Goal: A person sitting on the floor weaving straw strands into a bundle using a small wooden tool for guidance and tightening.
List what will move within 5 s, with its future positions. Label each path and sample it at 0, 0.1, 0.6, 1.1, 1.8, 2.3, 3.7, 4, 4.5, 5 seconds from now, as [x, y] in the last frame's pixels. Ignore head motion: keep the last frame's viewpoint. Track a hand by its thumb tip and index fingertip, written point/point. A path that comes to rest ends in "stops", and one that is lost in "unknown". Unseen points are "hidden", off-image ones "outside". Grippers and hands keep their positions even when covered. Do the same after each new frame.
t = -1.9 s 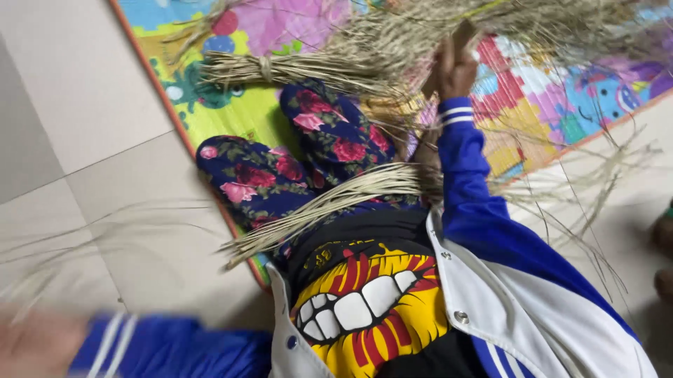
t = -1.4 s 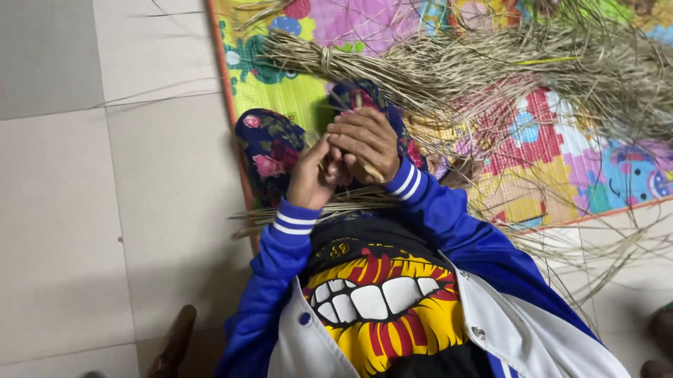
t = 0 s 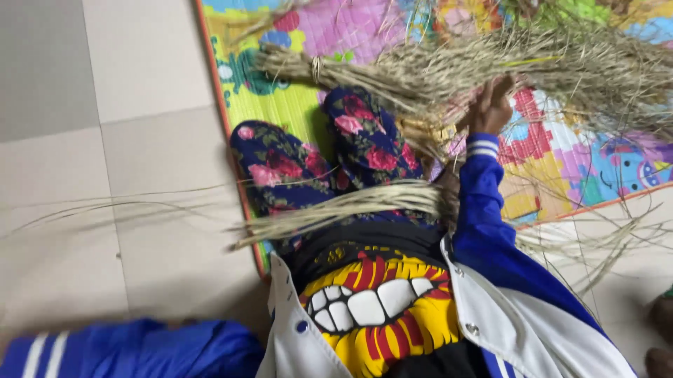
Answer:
small flat wooden tool: [482, 105] [470, 81] [335, 156] [347, 102] [316, 167] [344, 108] [477, 96] [371, 151] [323, 146] [325, 122]
small bunch of straw strands: [95, 208] [95, 220] [283, 138] [261, 136] [272, 159] [310, 168] hidden [291, 135] [282, 140] [287, 145]
left hand: outside [68, 187]/[107, 176] [325, 175]/[319, 182] [298, 152]/[307, 149] [290, 162]/[302, 176] [309, 159]/[315, 176] unknown
right hand: [488, 79]/[476, 92] [476, 56]/[460, 74] [322, 166]/[336, 165] [338, 102]/[349, 112] [299, 168]/[295, 161] [328, 112]/[337, 123] [481, 71]/[472, 84] [355, 139]/[354, 139] [313, 152]/[332, 157] [317, 133]/[323, 133]

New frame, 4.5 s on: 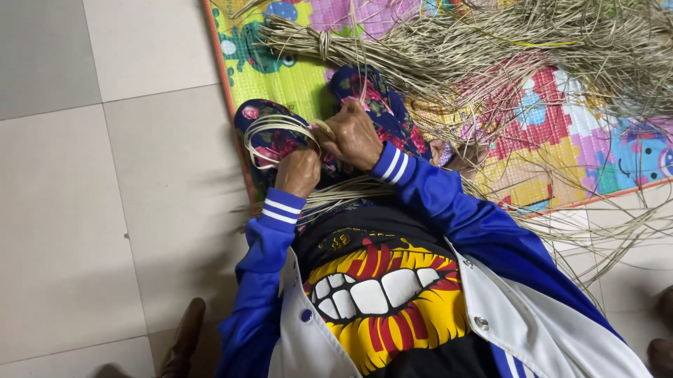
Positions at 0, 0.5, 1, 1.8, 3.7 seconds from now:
small flat wooden tool: [324, 130] [326, 104] [427, 42] [359, 139] [417, 98]
small bunch of straw strands: [282, 124] [286, 129] [264, 154] [292, 132] [99, 28]
left hand: [315, 159]/[310, 169] [329, 151]/[324, 158] [265, 160]/[267, 164] [306, 127]/[318, 145] [192, 96]/[178, 90]
right hand: [313, 136]/[333, 141] [317, 116]/[324, 116] [418, 27]/[420, 34] [329, 125]/[322, 122] [419, 90]/[419, 82]

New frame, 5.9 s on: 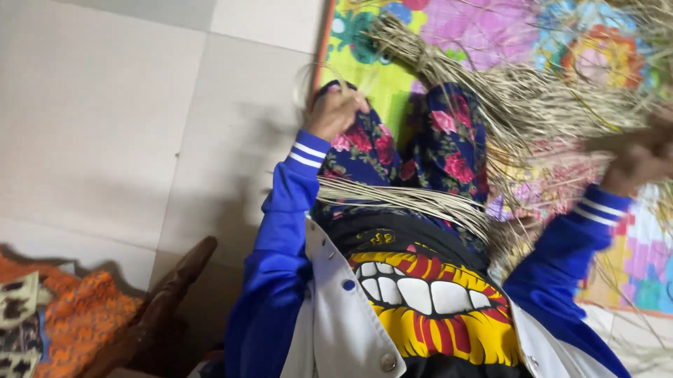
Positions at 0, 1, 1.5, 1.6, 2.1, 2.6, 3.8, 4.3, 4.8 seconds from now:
small flat wooden tool: [626, 141] [469, 114] [539, 151] [546, 166] [474, 142] [457, 145] [405, 134] [497, 122] [432, 114]
small bunch of straw strands: [331, 79] [364, 145] [286, 127] [268, 135] [233, 41] [351, 80] [394, 151] [275, 154] [323, 45]
left hand: [356, 96]/[365, 110] [366, 158]/[380, 160] [75, 165]/[80, 186] unknown
right hand: [627, 144]/[664, 122] [467, 87]/[481, 111] [548, 125]/[552, 140] [566, 133]/[569, 145] [477, 130]/[474, 117] [458, 112]/[454, 122] [392, 131]/[397, 128] [503, 92]/[502, 117] [430, 115]/[429, 114]

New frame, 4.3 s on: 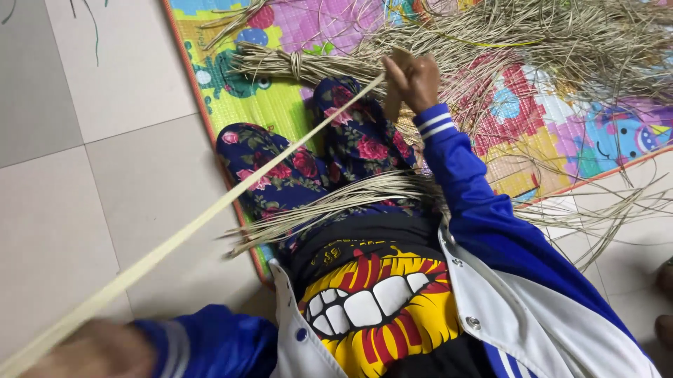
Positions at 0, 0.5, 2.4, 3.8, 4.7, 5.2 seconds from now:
small flat wooden tool: [396, 84] [323, 113] hidden [337, 164] [358, 69] [357, 71]
small bunch of straw strands: [200, 220] [181, 105] [338, 141] hidden hidden hidden
loose bundle of straw strands: [368, 190] [368, 190] [368, 190] [340, 176] [359, 181] [359, 181]
left hand: [154, 272]/[113, 279] [217, 152]/[217, 123] [214, 214]/[226, 214] [207, 218]/[211, 207] [303, 171]/[298, 164] [307, 172]/[304, 165]
right hand: [386, 56]/[399, 77] [321, 115]/[321, 114] [549, 51]/[550, 65] [309, 211]/[309, 191] [359, 70]/[356, 66] [360, 70]/[357, 66]

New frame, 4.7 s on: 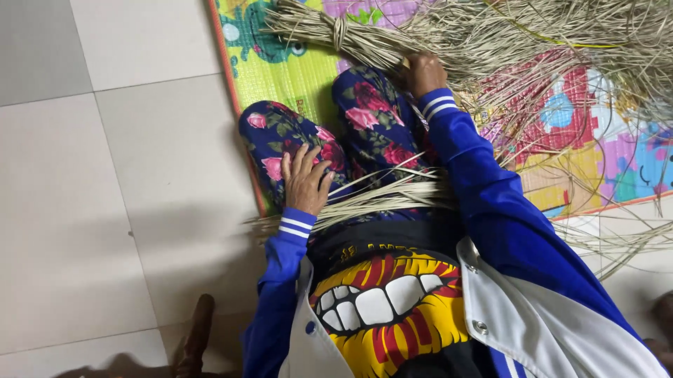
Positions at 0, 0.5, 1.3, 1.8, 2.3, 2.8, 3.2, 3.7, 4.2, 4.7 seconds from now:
small flat wooden tool: [407, 65] [406, 68] [437, 103] [426, 108] [412, 131] [415, 150] [411, 158] [399, 158] stops
small bunch of straw strands: hidden hidden [462, 118] [409, 110] [434, 82] [437, 90] [425, 90] [409, 89] [404, 90] [405, 93]
left hand: [333, 173]/[329, 165] [337, 176]/[334, 167] [328, 131]/[322, 109] [335, 112]/[333, 118] [370, 136]/[375, 138] [367, 146]/[373, 136] [368, 147]/[370, 139] [368, 145]/[366, 141] [372, 148]/[371, 145] [373, 150]/[371, 144]
right hand: [408, 66]/[406, 61] [409, 66]/[407, 61] [427, 105]/[435, 103] [412, 113]/[421, 107] [383, 117]/[392, 125] [388, 126]/[400, 128] [384, 135]/[391, 137] [371, 150]/[374, 134] [376, 153]/[372, 139] [381, 154]/[377, 142]

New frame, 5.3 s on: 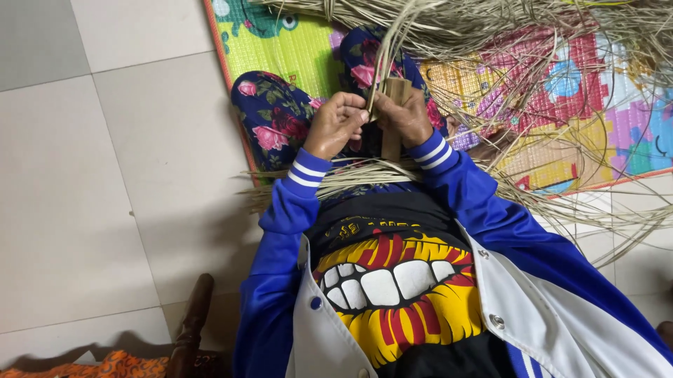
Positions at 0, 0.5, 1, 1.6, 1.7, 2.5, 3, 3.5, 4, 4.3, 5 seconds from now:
small flat wooden tool: [394, 119] [374, 123] [334, 49] [331, 121] [329, 121] [366, 139] [363, 139] [419, 99] [383, 154] [371, 133] [391, 98]
small bunch of straw strands: [389, 44] [386, 20] outside [361, 28] [353, 32] [353, 114] [299, 117] [258, 104] outside outside [190, 107]
left hand: [367, 114]/[361, 103] [347, 79]/[348, 77] [307, 24]/[314, 27] [285, 89]/[282, 99] [291, 88]/[287, 99] [271, 176]/[278, 167] [274, 130]/[263, 119] [52, 167]/[85, 185] [335, 104]/[341, 92] [356, 93]/[364, 85] [137, 133]/[140, 135]
right hand: [375, 92]/[381, 98] [348, 106]/[358, 121] [312, 17]/[308, 22] [329, 73]/[319, 60] [330, 70]/[316, 54] [368, 95]/[360, 93] [352, 102]/[344, 99] [429, 63]/[426, 56] [375, 113]/[367, 119] [343, 132]/[347, 114] [389, 95]/[382, 88]

